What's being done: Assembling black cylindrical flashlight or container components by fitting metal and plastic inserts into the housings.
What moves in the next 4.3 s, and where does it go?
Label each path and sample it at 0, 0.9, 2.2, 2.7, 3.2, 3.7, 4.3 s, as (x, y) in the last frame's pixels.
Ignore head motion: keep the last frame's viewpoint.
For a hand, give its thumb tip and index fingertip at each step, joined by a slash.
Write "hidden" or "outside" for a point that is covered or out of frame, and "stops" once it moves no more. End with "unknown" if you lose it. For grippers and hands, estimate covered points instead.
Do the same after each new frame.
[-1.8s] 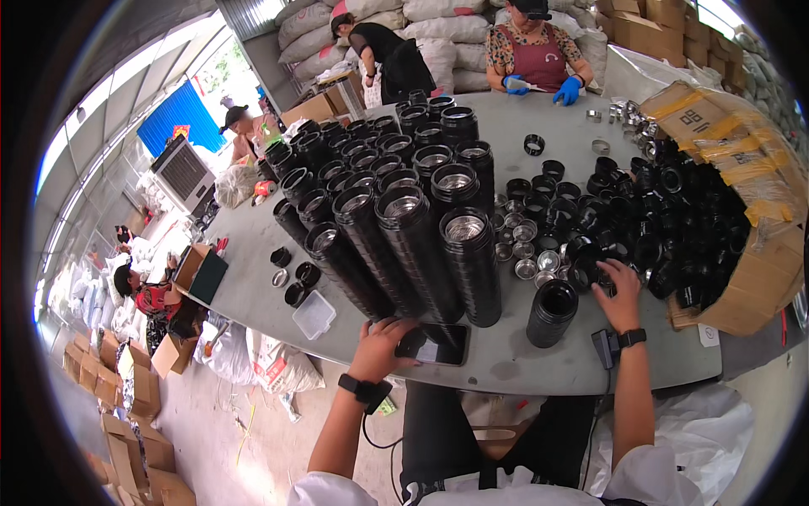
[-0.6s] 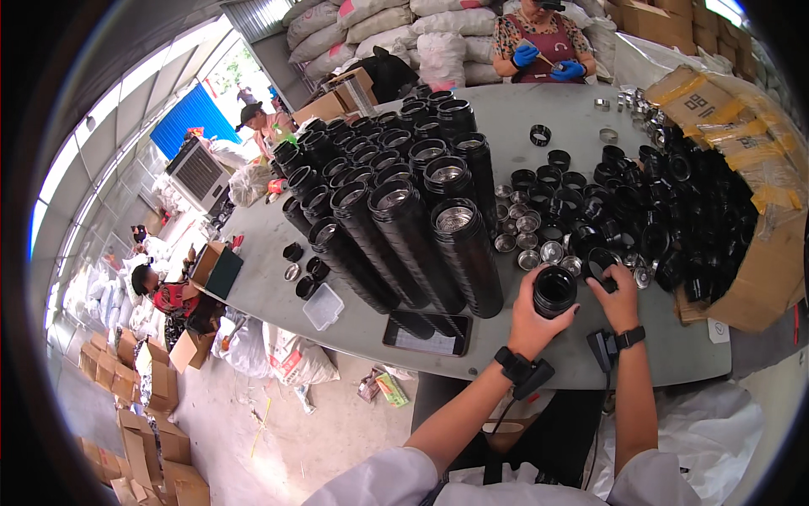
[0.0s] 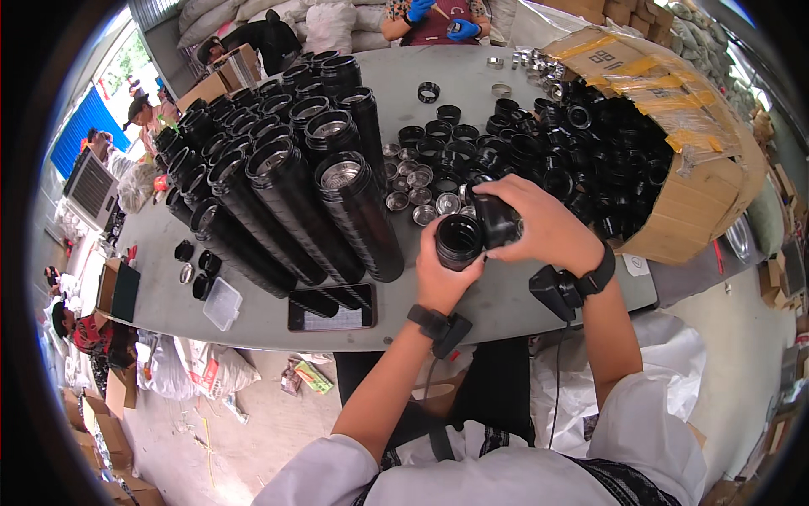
black plastic threaded ring: (497, 219) (460, 228) (466, 226) (461, 226) (463, 228) (411, 294) hidden
black plastic threaded ring: (459, 237) hidden hidden hidden hidden (475, 229) (462, 237)
round metal strainer insert: hidden (530, 226) (457, 224) (463, 223) (463, 228) (411, 294) hidden
left hand: (483, 254)/(445, 217) (481, 260)/(436, 215) (486, 260)/(440, 215) (487, 259)/(441, 214) (478, 248)/(448, 206) (431, 306)/(399, 276) (468, 269)/(434, 217)
right hand: (497, 252)/(484, 193) (525, 234)/(530, 221) (480, 253)/(468, 236) (468, 266)/(467, 242) (490, 239)/(491, 206) (495, 272)/(509, 242) (484, 258)/(478, 247)

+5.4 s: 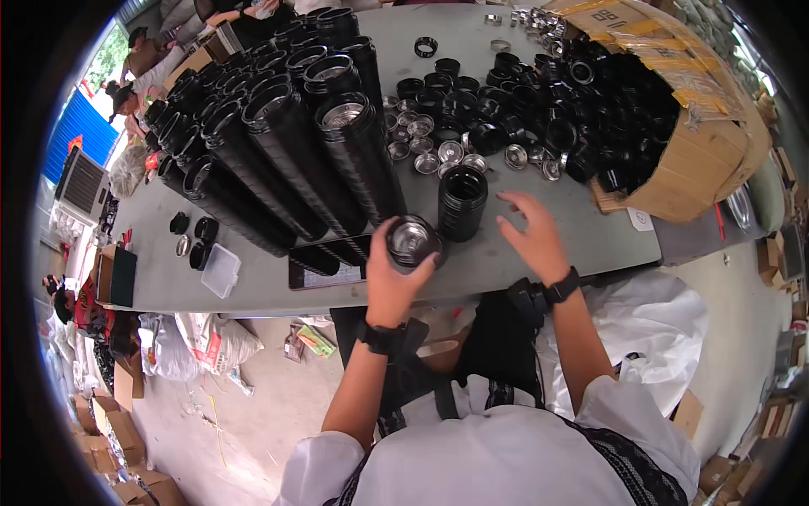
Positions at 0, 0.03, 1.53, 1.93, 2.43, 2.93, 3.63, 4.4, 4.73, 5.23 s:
black plastic threaded ring: (464, 186) (464, 186) (464, 185) (466, 187) (470, 186) (462, 183) (428, 239) (443, 244) hidden hidden
black plastic threaded ring: hidden hidden hidden hidden hidden hidden (463, 190) (463, 190) (463, 192) (442, 198)
round metal strainer insert: hidden hidden (462, 181) (460, 181) (463, 182) (462, 182) (427, 238) (443, 244) hidden hidden
round metal strainer insert: hidden hidden hidden hidden hidden hidden (500, 155) (462, 186) (462, 190) (441, 195)
left hand: (433, 258)/(398, 218) (438, 264)/(405, 224) (478, 213)/(447, 166) (473, 213)/(447, 170) (477, 217)/(449, 171) (475, 206)/(453, 162) (447, 259)/(414, 227) (458, 257)/(419, 213) (470, 219)/(446, 166) (462, 223)/(427, 177)
right hand: (503, 221)/(505, 196) (501, 220)/(503, 195) (485, 209)/(468, 191) (486, 205)/(463, 191) (485, 219)/(469, 198) (504, 186)/(481, 158) (503, 177)/(501, 165) (488, 209)/(472, 194) (486, 214)/(464, 198) (526, 186)/(510, 160)

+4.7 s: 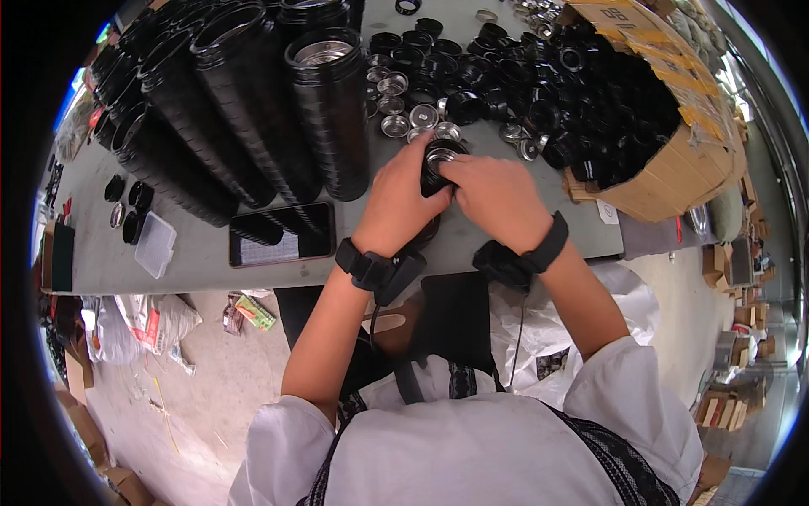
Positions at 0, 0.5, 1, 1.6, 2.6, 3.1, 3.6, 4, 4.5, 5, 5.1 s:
black plastic threaded ring: (444, 162) (427, 166) (419, 211) hidden hidden hidden hidden hidden hidden hidden hidden
black plastic threaded ring: hidden hidden (437, 162) (443, 167) (436, 190) (407, 199) (409, 202) hidden hidden hidden hidden
round metal strainer insert: (442, 159) (427, 163) (420, 210) hidden hidden hidden hidden hidden hidden hidden hidden
round metal strainer insert: hidden (459, 135) (451, 132) (445, 165) (423, 206) (414, 199) (420, 204) hidden hidden hidden hidden
round metal strainer insert: hidden hidden hidden hidden hidden hidden (445, 130) (438, 166) (446, 164) (454, 163) (456, 164)
left hand: (448, 192)/(429, 130) (446, 198)/(413, 140) (427, 236)/(403, 189) (448, 200)/(428, 145) (444, 218)/(417, 170) (423, 225)/(397, 175) (430, 231)/(400, 181) (451, 204)/(422, 138) (453, 202)/(435, 147) (451, 197)/(437, 168) (453, 196)/(439, 169)
right hand: (466, 189)/(443, 168) (515, 165)/(502, 135) (456, 149)/(454, 138) (460, 195)/(446, 177) (505, 184)/(499, 161) (454, 151)/(447, 120) (444, 151)/(446, 140) (462, 192)/(449, 181) (461, 202)/(449, 187) (458, 208)/(455, 191) (458, 206)/(457, 193)

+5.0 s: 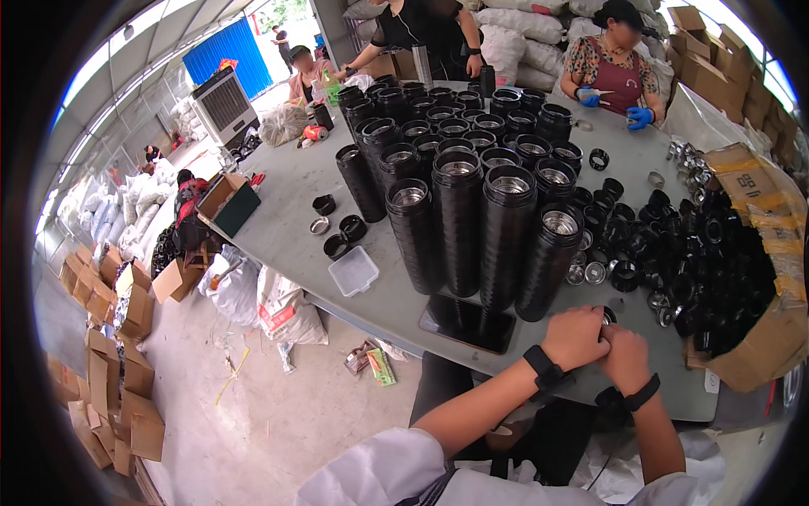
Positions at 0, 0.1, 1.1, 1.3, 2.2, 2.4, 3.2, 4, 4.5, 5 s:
black plastic threaded ring: (605, 320) (606, 321) (571, 321) (572, 323) (575, 332) (578, 332) (583, 334) (560, 326) (570, 326) (581, 336)
black plastic threaded ring: hidden hidden hidden hidden hidden hidden (642, 303) (611, 317) (618, 319) (619, 327)
round metal strainer insert: (608, 316) (609, 317) (571, 320) (572, 321) (579, 331) (580, 330) (585, 331) (561, 327) (572, 325) (583, 334)
left hand: (599, 342)/(595, 317) (600, 342)/(597, 319) (613, 325)/(615, 306) (616, 323)/(620, 303) (581, 350)/(585, 320) (583, 352)/(581, 329) (582, 357)/(580, 333) (567, 349)/(564, 328) (575, 348)/(572, 325) (582, 359)/(579, 328)
right hand: (600, 352)/(602, 339) (600, 351)/(603, 341) (633, 353)/(636, 339) (634, 357)/(638, 340) (636, 331)/(638, 313) (638, 308)/(641, 285) (649, 300)/(652, 295) (607, 343)/(611, 329) (645, 312)/(633, 306) (632, 325)/(626, 322)

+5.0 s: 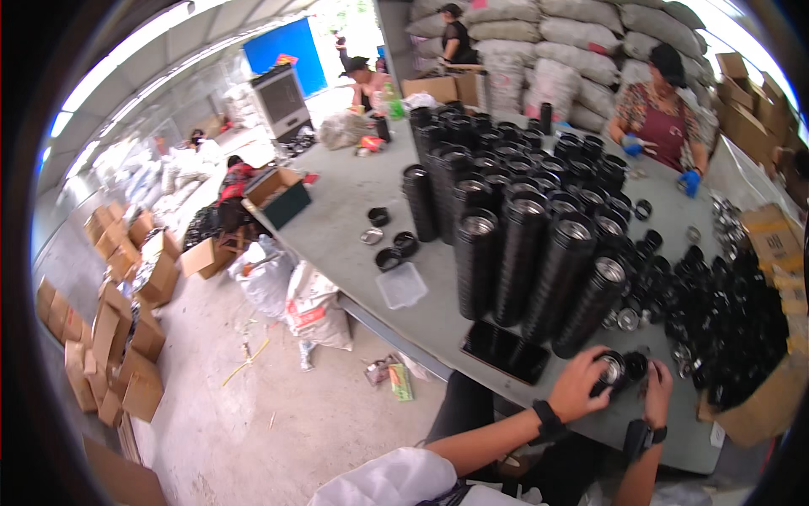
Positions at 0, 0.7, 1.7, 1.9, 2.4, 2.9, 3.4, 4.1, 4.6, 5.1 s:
black plastic threaded ring: (607, 371) (602, 362) (600, 362) (599, 362) (601, 362) (600, 361) (597, 365) (590, 356) (604, 364) (601, 367)
round metal strainer insert: (608, 369) (603, 361) (602, 360) (602, 361) (603, 361) (602, 360) (598, 364) (592, 354) (605, 363) (603, 366)
round metal strainer insert: hidden hidden hidden hidden hidden (673, 366) (669, 374) (653, 388) (635, 361) (628, 356)
left hand: (605, 392)/(607, 362) (602, 385)/(604, 356) (599, 384)/(601, 356) (600, 384)/(600, 356) (600, 385)/(601, 356) (599, 384)/(600, 356) (599, 387)/(599, 359) (589, 378)/(596, 355) (602, 387)/(603, 359) (598, 387)/(602, 362)
right hand: (652, 365)/(646, 362) (654, 362)/(660, 342) (663, 359)/(674, 342) (663, 357)/(673, 341) (669, 353)/(677, 340) (689, 355)/(694, 354) (668, 381)/(674, 369) (646, 394)/(654, 384) (640, 377)/(643, 371) (617, 385)/(625, 369)

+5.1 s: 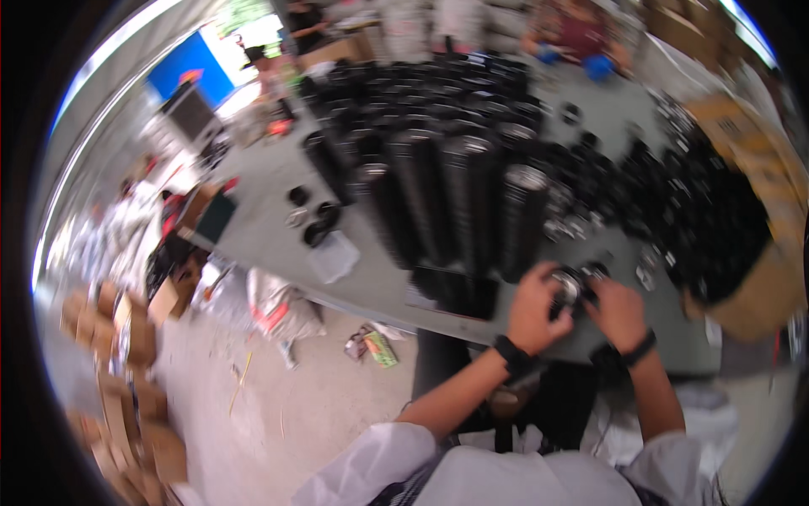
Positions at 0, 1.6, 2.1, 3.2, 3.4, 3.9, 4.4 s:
black plastic threaded ring: (564, 290) (486, 270) (510, 303) (563, 289) stops
black plastic threaded ring: (593, 277) (563, 284) (560, 281) hidden hidden hidden hidden
round metal strainer insert: (565, 288) (482, 268) (509, 302) (563, 289) (565, 290) (560, 283) (561, 285)
round metal strainer insert: (593, 272) (561, 281) (560, 280) hidden hidden hidden hidden
left hand: (565, 313)/(562, 285) (503, 279)/(465, 244) (531, 321)/(496, 279) (579, 308)/(564, 277) (576, 311)/(564, 278) (567, 304)/(559, 269) (570, 304)/(560, 269)
right hand: (588, 306)/(592, 287) (563, 318)/(564, 291) (562, 319)/(561, 293) (637, 286)/(651, 271) (637, 287)/(648, 277) (631, 272)/(634, 275) (622, 284)/(626, 278)

